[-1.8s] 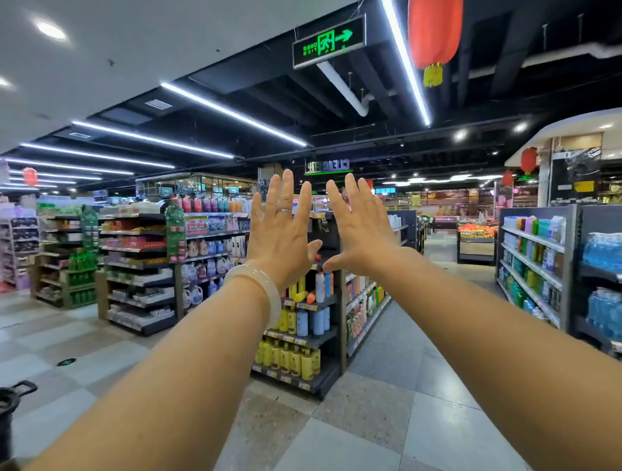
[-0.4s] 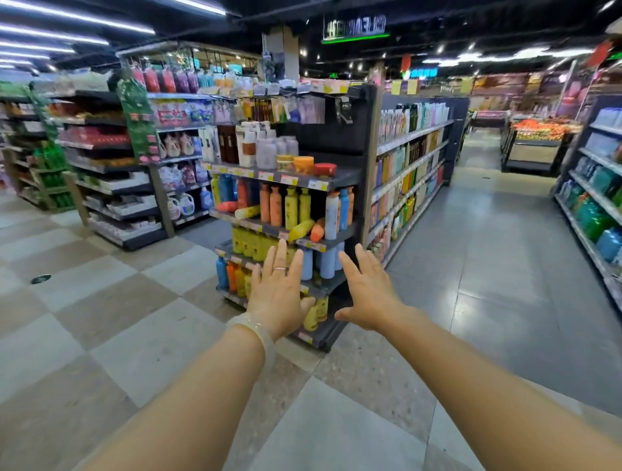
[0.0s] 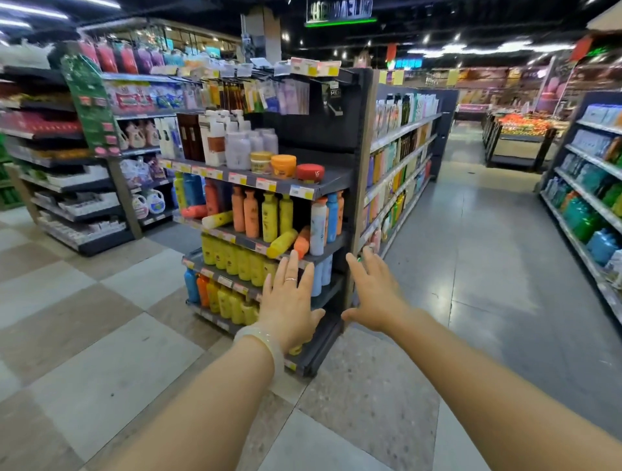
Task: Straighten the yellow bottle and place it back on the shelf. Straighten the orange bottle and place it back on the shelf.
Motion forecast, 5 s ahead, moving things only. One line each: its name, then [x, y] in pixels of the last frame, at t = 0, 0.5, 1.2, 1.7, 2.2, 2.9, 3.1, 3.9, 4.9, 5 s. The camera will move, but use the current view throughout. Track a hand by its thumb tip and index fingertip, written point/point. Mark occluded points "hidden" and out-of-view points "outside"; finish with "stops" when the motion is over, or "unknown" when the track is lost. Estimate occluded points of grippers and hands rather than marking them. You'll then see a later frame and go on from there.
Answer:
yellow bottle with yellow cap: [282, 244] [282, 244] [282, 244] [282, 244] [275, 217] [282, 216] [281, 215] [277, 210] stops
orange bottle: [302, 242] [302, 242] [302, 242] [302, 242] [302, 242] [302, 242] [302, 242] [303, 241] [306, 222] [308, 227]
left hand: [325, 302]/[311, 254] [303, 262]/[291, 235] [257, 258]/[257, 234] [276, 256]/[277, 234] [280, 230]/[277, 222] [288, 236]/[280, 229] [285, 236]/[278, 230] [293, 251]/[299, 239] [289, 220]/[292, 218] [284, 226]/[285, 223]
right hand: [338, 309]/[348, 246] [315, 263]/[317, 227] [279, 250]/[279, 227] [289, 259]/[281, 235] [269, 223]/[274, 213] [273, 218]/[288, 216] [273, 225]/[286, 216] [289, 246]/[291, 247] [297, 226]/[305, 225] [297, 227]/[305, 228]

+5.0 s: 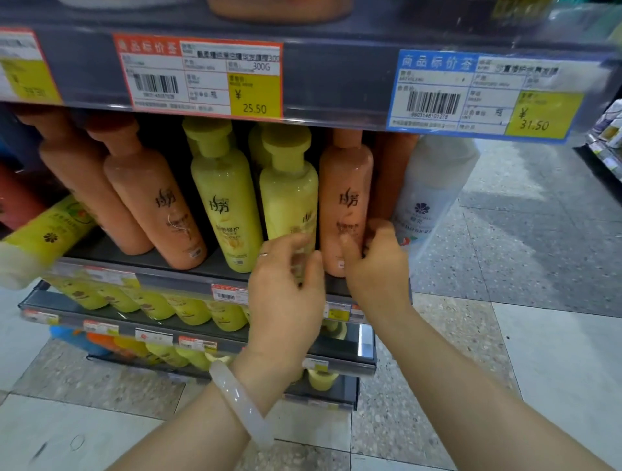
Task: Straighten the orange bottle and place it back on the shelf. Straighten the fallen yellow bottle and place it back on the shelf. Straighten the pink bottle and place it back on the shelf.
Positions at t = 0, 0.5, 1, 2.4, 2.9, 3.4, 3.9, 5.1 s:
yellow bottle with yellow cap: [290, 202] [290, 205] [288, 200] [188, 243] [188, 243] hidden hidden hidden
orange bottle: [345, 199] [339, 186] [349, 201] hidden hidden hidden hidden hidden
yellow bottle with white cap: [44, 240] [44, 240] [44, 240] outside outside outside outside outside
pink bottle: [14, 199] [14, 199] [14, 199] [14, 199] [14, 199] [14, 199] [14, 199] outside
left hand: [317, 249]/[311, 231] [305, 270]/[286, 246] [303, 256]/[272, 235] [34, 250]/outside outside outside outside outside
right hand: [346, 228]/[365, 220] [322, 226]/[352, 218] [317, 258]/[353, 229] [58, 279]/[66, 244] [30, 228]/[63, 191] [29, 211]/[80, 190] outside outside

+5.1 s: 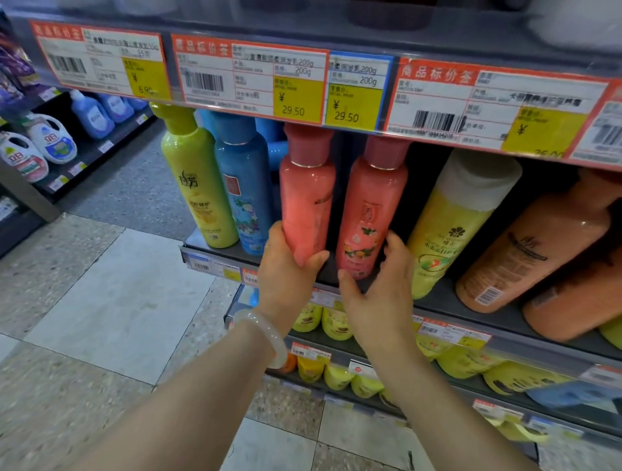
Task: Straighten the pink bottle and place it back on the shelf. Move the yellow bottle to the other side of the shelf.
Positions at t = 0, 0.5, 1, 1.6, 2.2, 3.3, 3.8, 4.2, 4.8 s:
pink bottle: [306, 199] [321, 192] [320, 190] [327, 189] [324, 204] stops
pink bottle: [370, 209] [375, 201] [379, 199] [379, 197] [373, 213] stops
yellow bottle with yellow cap: [197, 180] [197, 180] [197, 180] [197, 180] [197, 180] [98, 183] [121, 216] [214, 228] [433, 302]
blue bottle: [246, 186] [246, 186] [246, 186] [246, 186] [246, 186] [246, 181] [213, 174] [188, 169] [188, 169]
left hand: [327, 252]/[293, 225] [341, 245]/[306, 228] [344, 249]/[299, 225] [338, 252]/[319, 218] [276, 261]/[252, 241] [174, 218]/[128, 197] [189, 258]/[142, 231] [257, 288]/[231, 252] [438, 373]/[418, 321]
right hand: [341, 270]/[378, 230] [346, 244]/[380, 217] [351, 240]/[383, 221] [355, 247]/[384, 218] [321, 290]/[354, 249] [233, 228]/[256, 200] [203, 222]/[230, 186] [241, 291]/[242, 253] [452, 368]/[436, 327]

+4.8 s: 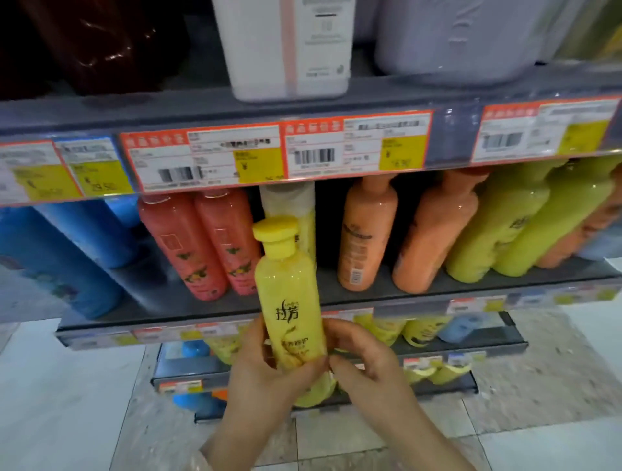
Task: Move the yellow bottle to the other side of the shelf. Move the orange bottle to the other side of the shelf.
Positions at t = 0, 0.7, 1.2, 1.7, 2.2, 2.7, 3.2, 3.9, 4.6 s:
yellow bottle with yellow cap: [291, 309] [546, 325] [522, 329] [430, 329] [478, 238] [456, 230] [462, 231] stops
orange bottle: [435, 233] [435, 233] [435, 233] [445, 233] [607, 297] outside outside outside outside
white bottle: [603, 243] [603, 243] [603, 243] [603, 243] [603, 243] [603, 243] [603, 243] [614, 205] outside
left hand: [325, 366]/[296, 326] [549, 377]/[489, 331] [520, 370]/[470, 329] [447, 371]/[401, 337] [479, 277]/[450, 246] [462, 268]/[423, 238] [594, 299]/[556, 270] outside/[620, 207] outside
right hand: [325, 359]/[311, 326] [529, 358]/[515, 336] [534, 295]/[519, 272] [412, 267]/[441, 241] [543, 328]/[543, 290] [584, 332]/outside outside outside outside

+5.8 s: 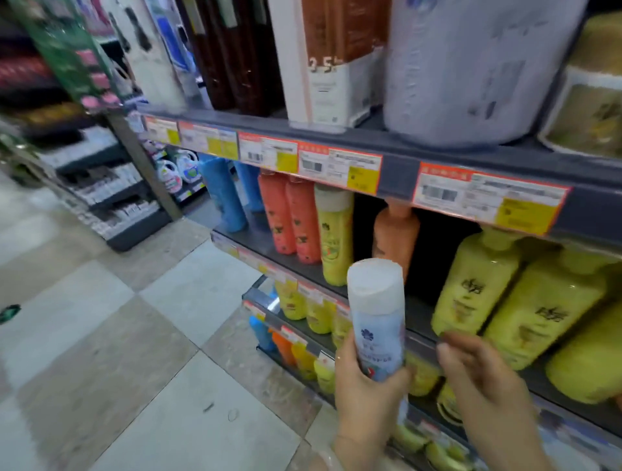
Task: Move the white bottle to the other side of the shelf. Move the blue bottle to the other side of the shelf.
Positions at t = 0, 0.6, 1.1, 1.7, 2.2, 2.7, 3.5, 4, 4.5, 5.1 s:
white bottle: [378, 325] [321, 261] [359, 240] [382, 242] [374, 258] stops
orange bottle: [395, 236] [395, 251] [436, 276] [421, 278] [395, 284] outside outside outside outside outside
left hand: [416, 371]/[381, 326] [342, 301]/[328, 268] [381, 275]/[364, 245] [396, 272]/[375, 254] [394, 342]/[405, 329] outside outside unknown
right hand: [440, 346]/[444, 334] [361, 258]/[395, 246] [383, 294]/[426, 274] [377, 298]/[415, 277] [342, 315]/[400, 281] outside outside outside outside outside

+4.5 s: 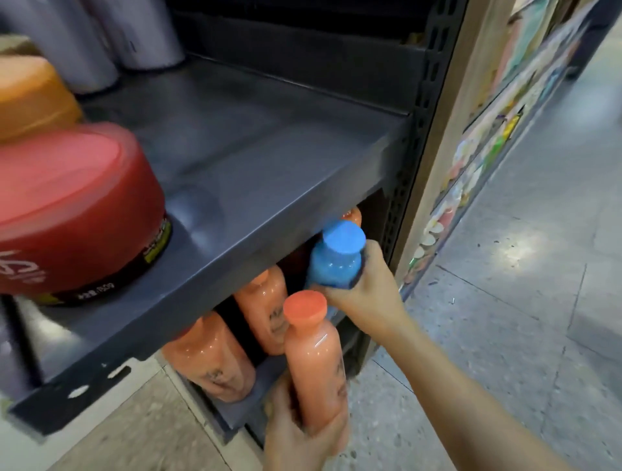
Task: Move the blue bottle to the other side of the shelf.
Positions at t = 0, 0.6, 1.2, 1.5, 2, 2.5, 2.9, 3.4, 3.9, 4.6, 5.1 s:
orange bottle: [209, 357] [209, 357] [209, 357] [209, 357] [209, 357] [209, 357] [209, 357] [221, 352] [228, 345] [107, 360] hidden
orange bottle: [316, 367] [333, 281] [322, 273] [319, 275] [314, 275] [317, 278] [317, 278] [317, 278] hidden hidden hidden
blue bottle: [335, 264] [447, 304] [414, 310] [414, 310] [427, 316] [422, 311] [341, 373] [148, 467] [91, 462] [69, 328] outside
left hand: [359, 419]/[312, 369] [362, 311]/[321, 283] [347, 299]/[300, 295] [339, 299]/[300, 306] [340, 300]/[300, 315] [343, 343]/[310, 319] [349, 420]/[308, 381] outside outside [27, 359]/[19, 335] outside
right hand: [309, 291]/[341, 246] [433, 318]/[464, 269] [399, 325]/[430, 284] [394, 330]/[424, 288] [411, 335]/[441, 291] [403, 339]/[425, 289] [303, 451]/[326, 380] [196, 392]/[236, 351] [202, 375]/[256, 344] [7, 335]/[14, 329] outside

